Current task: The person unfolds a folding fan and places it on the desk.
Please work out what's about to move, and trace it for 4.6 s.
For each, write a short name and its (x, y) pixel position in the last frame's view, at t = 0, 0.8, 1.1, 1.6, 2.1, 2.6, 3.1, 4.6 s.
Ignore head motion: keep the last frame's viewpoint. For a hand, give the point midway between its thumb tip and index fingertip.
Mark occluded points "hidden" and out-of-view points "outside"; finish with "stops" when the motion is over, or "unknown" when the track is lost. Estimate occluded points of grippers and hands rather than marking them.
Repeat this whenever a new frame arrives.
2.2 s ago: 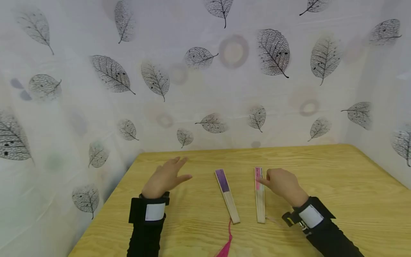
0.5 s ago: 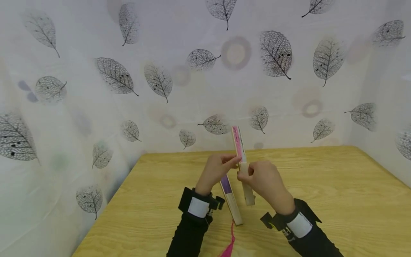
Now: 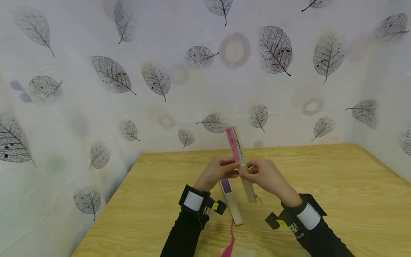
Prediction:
pink and white folding fan: (241, 163) (242, 161) (242, 160) (242, 159) (242, 158) (243, 155) (243, 153) (242, 150)
left hand: (240, 164) (243, 163) (242, 163) (241, 163) (240, 162) (238, 161) (236, 161) (233, 159)
right hand: (241, 174) (243, 171) (242, 170) (243, 170) (244, 169) (246, 168) (246, 168) (249, 166)

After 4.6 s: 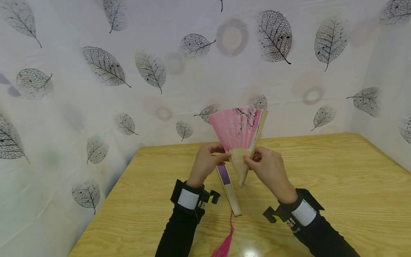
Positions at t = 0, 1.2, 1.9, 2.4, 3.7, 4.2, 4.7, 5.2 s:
pink and white folding fan: (240, 143) (239, 140) (239, 137) (239, 136) (238, 134) (238, 132) (239, 130) (239, 128)
left hand: (231, 152) (227, 150) (224, 150) (223, 149) (220, 147) (220, 147) stops
right hand: (247, 159) (249, 157) (251, 155) (253, 155) (254, 153) (255, 152) (257, 149) (258, 149)

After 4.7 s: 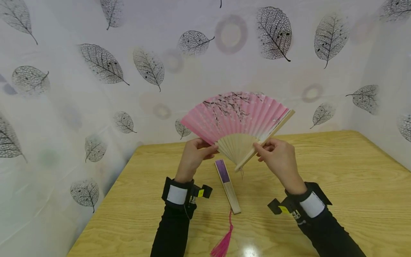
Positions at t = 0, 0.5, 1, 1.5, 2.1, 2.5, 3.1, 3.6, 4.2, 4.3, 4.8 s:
pink and white folding fan: (238, 128) (238, 126) (237, 125) (237, 123) (237, 122) (235, 120) (234, 119) (234, 118) stops
left hand: (217, 144) (216, 144) (214, 143) (212, 143) (212, 143) (210, 140) (209, 139) (208, 139) stops

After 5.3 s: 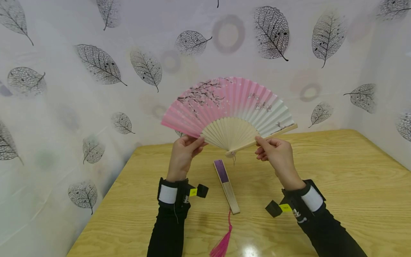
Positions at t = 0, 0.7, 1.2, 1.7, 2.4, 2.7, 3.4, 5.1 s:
pink and white folding fan: (230, 114) (229, 113) (228, 111) (228, 110) (227, 108) (227, 106) (260, 115) (300, 158)
left hand: (202, 136) (201, 135) (200, 135) (198, 135) (197, 133) (196, 132) (230, 134) (253, 157)
right hand: (257, 142) (256, 142) (256, 142) (256, 141) (256, 140) (256, 139) (293, 130) (327, 158)

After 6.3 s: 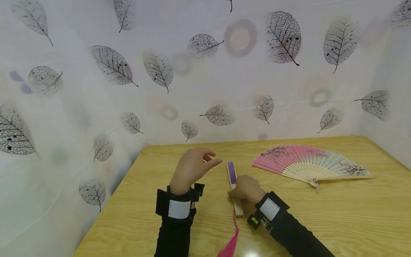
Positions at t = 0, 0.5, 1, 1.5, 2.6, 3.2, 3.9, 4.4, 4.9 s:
purple folding fan with red tassel: (234, 187) (247, 156) (265, 146) (266, 141) (257, 137) (260, 134) (263, 133) (261, 133) (257, 131)
left hand: (219, 158) (228, 161) (244, 153) (244, 153) (241, 151) (240, 152) stops
right hand: (233, 194) (244, 171) (243, 163) (246, 156) (246, 153) (247, 152) stops

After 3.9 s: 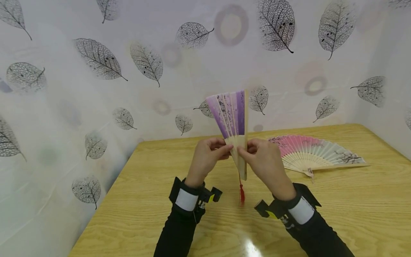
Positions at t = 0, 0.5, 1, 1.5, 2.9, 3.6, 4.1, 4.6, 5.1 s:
purple folding fan with red tassel: (235, 133) (236, 133) (235, 131) (236, 129) (236, 126) (237, 124) (237, 121) (237, 119) (237, 116)
left hand: (232, 147) (231, 146) (230, 145) (229, 144) (225, 142) (224, 140) (223, 138) (222, 137) (220, 135)
right hand: (240, 149) (242, 150) (241, 148) (242, 149) (245, 147) (248, 144) (250, 144) (251, 142) (253, 140)

